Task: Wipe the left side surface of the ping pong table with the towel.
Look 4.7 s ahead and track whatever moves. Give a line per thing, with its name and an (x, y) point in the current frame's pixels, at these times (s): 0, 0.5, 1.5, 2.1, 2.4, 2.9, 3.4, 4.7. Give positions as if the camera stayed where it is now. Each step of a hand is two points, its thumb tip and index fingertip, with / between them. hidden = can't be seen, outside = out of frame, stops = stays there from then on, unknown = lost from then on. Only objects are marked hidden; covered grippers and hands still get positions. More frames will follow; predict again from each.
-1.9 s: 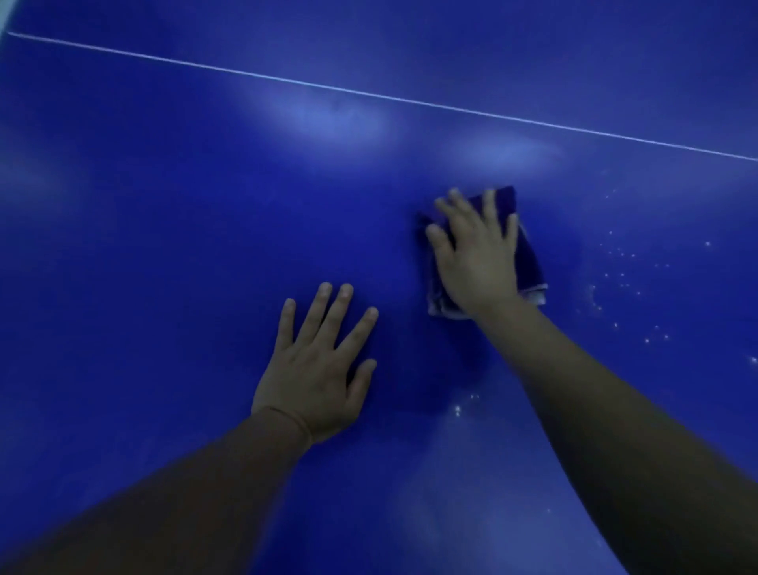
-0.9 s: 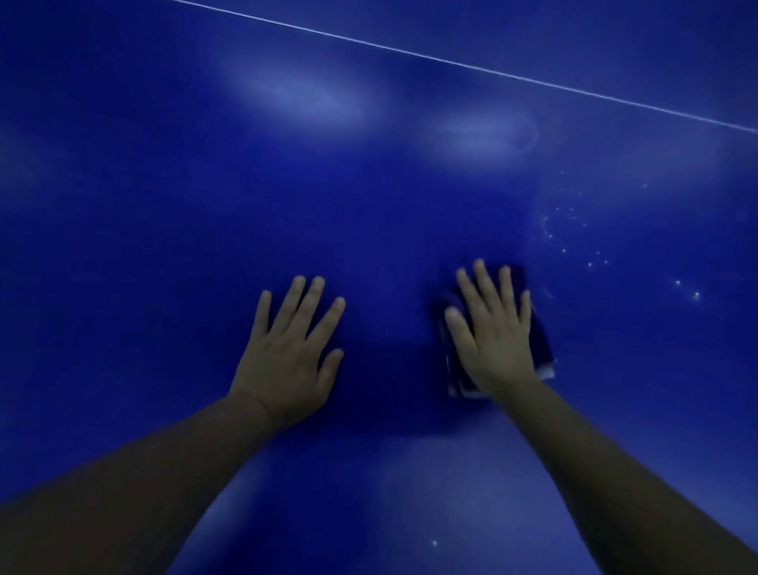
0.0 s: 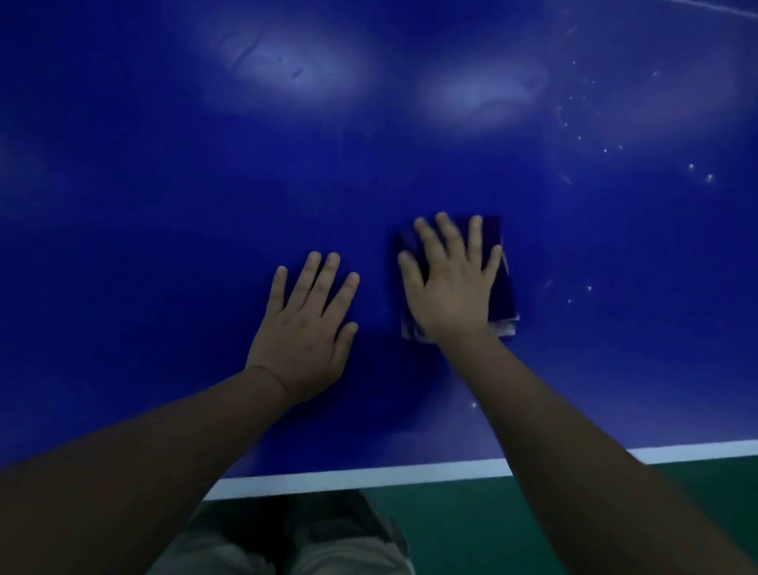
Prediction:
folded dark purple towel: (456, 279) (462, 348) (566, 426) (554, 365) (613, 294) (587, 319) (569, 173) (566, 54)
left hand: (351, 321)/(347, 275) (326, 382)/(324, 331) (407, 380)/(393, 331) (457, 347)/(431, 302) (456, 335)/(438, 291) (454, 278)/(445, 240) (472, 226)/(461, 189) (506, 112)/(484, 84)
right hand: (405, 252)/(420, 221) (414, 311)/(433, 279) (518, 411)/(516, 373) (504, 361)/(497, 329) (588, 255)/(586, 240) (546, 299)/(537, 279) (546, 129)/(547, 116) (536, 20)/(533, 11)

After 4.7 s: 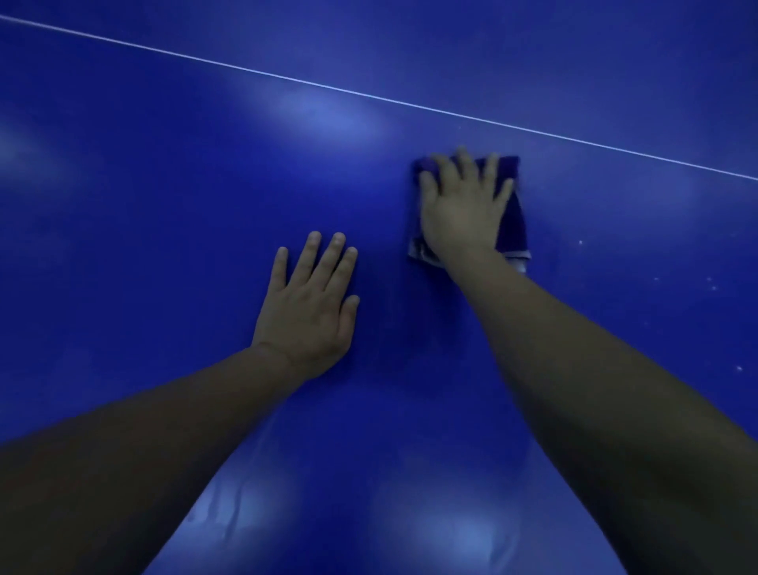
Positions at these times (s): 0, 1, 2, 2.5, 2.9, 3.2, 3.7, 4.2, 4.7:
folded dark purple towel: (469, 211) (494, 193) (498, 205) (545, 186) (604, 197) (559, 270) (565, 302) (609, 341) (631, 431)
left hand: (353, 294)/(347, 246) (380, 251)/(368, 209) (408, 283)/(396, 237) (410, 291)/(406, 246) (409, 288)/(405, 245) (407, 289)/(403, 248) (447, 392)/(438, 341) (447, 408)/(438, 352) (424, 468)/(417, 410)
right hand: (426, 175)/(435, 158) (458, 153)/(462, 140) (454, 174)/(458, 155) (504, 150)/(507, 133) (579, 153)/(588, 143) (508, 251)/(500, 224) (506, 285)/(511, 249) (558, 306)/(562, 278) (579, 394)/(582, 356)

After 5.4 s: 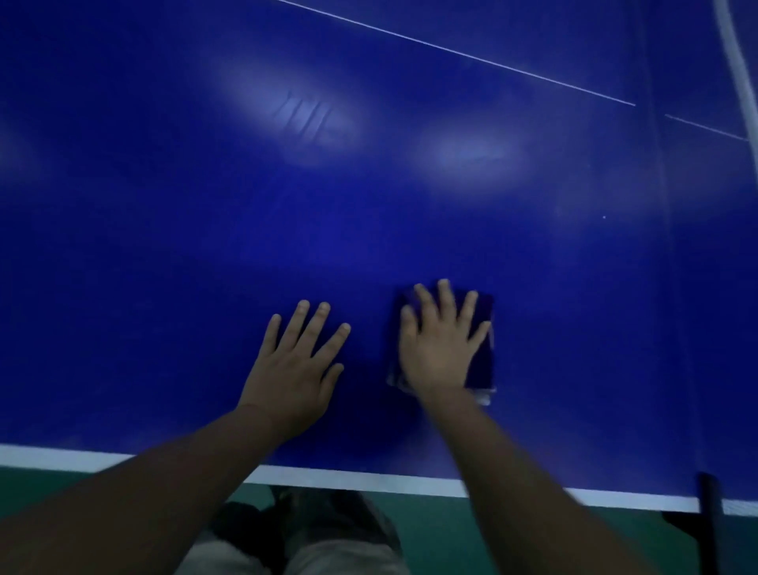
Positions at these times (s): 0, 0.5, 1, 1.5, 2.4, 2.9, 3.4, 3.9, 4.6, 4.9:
folded dark purple towel: (444, 344) (445, 421) (547, 434) (594, 434) (559, 274) (589, 249) (599, 242) (610, 222) (582, 146) (538, 123)
left hand: (336, 366)/(337, 330) (343, 417)/(339, 374) (422, 408)/(413, 372) (451, 380)/(445, 346) (472, 294)/(465, 268) (485, 232)/(479, 210) (501, 200)/(495, 176) (520, 163)/(509, 139) (520, 165)/(504, 142) (519, 166)/(503, 144)
right hand: (407, 310)/(417, 291) (401, 383)/(415, 350) (503, 410)/(506, 381) (545, 428)/(543, 391) (526, 244)/(533, 224) (578, 211)/(582, 206) (571, 216)/(569, 207) (582, 197)/(576, 192) (564, 114)/(565, 110) (506, 106)/(500, 97)

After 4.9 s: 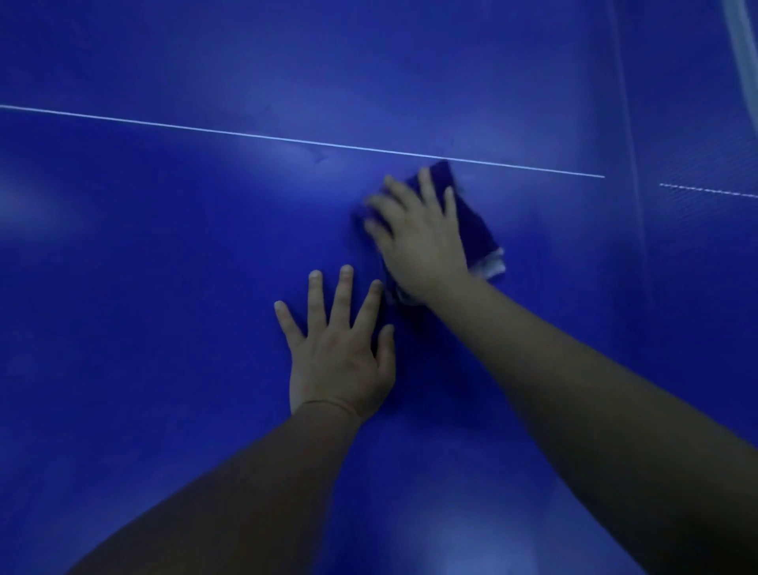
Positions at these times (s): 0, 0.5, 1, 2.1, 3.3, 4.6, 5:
folded dark purple towel: (431, 235) (373, 179) (535, 274) (616, 277) (642, 427) outside outside
left hand: (386, 324)/(370, 280) (387, 323)/(373, 280) (388, 332)/(379, 298) (411, 355)/(404, 311) (423, 477)/(414, 423) outside/(411, 561) outside
right hand: (371, 220)/(373, 199) (315, 157)/(319, 141) (497, 233)/(508, 218) (576, 238)/(581, 222) (591, 382)/(592, 350) (540, 553)/(555, 496) outside

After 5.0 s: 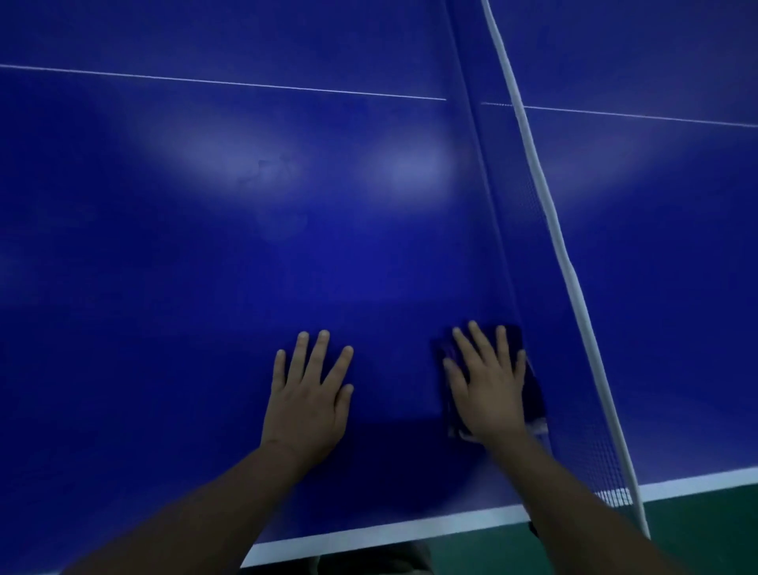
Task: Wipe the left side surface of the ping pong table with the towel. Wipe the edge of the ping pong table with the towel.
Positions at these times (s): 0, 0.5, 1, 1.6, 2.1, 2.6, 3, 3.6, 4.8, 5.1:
folded dark purple towel: (493, 384) (484, 438) (472, 453) (448, 494) (324, 481) (207, 542) outside outside outside (473, 553)
left hand: (344, 386)/(340, 352) (342, 412)/(338, 377) (342, 434)/(339, 395) (324, 492)/(323, 447) (239, 573)/(216, 528) outside outside outside outside (455, 548)/(435, 541)
right hand: (448, 357)/(456, 330) (432, 421)/(433, 388) (423, 451)/(419, 414) (400, 470)/(408, 441) (256, 516)/(254, 471) outside outside outside (402, 571)/(356, 558) (392, 549)/(340, 544)

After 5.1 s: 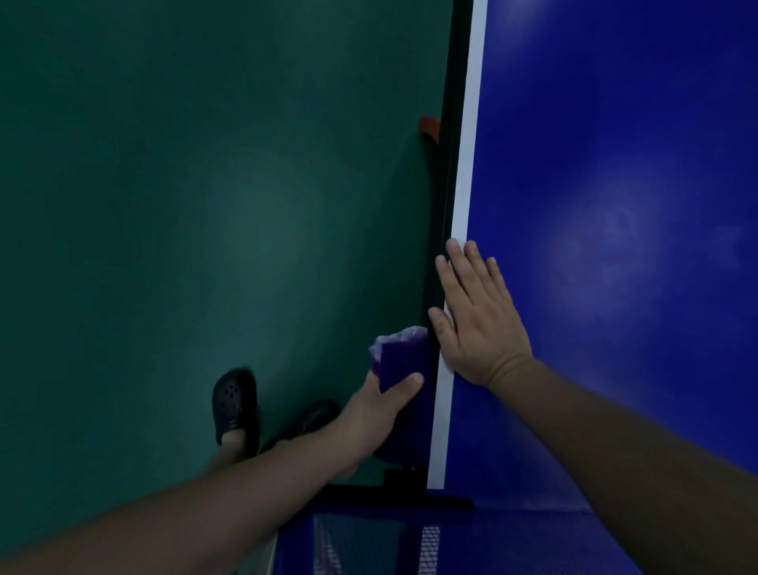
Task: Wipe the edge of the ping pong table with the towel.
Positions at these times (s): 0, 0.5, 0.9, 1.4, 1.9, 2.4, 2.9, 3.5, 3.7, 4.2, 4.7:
folded dark purple towel: (402, 391) (400, 411) (404, 394) (403, 329) (402, 328) (408, 309) (419, 251) (426, 185) (438, 124) (441, 88) (445, 54)
left hand: (418, 371)/(413, 353) (428, 399)/(422, 371) (433, 378)/(430, 360) (420, 319)/(415, 302) (414, 318)/(394, 274) (423, 307)/(405, 264) (431, 237)/(419, 211) (431, 176)/(428, 138) (439, 98)/(430, 90) (449, 64)/(438, 53) (450, 50)/(441, 18)
right hand: (434, 303)/(445, 255) (443, 297)/(447, 252) (445, 295)/(448, 250) (448, 292)/(450, 251) (449, 293)/(449, 253) (449, 294)/(451, 251) (448, 291)/(455, 249) (455, 76)/(462, 48) (468, 74)/(482, 40) (478, 81)/(481, 51) (479, 78)/(488, 46)

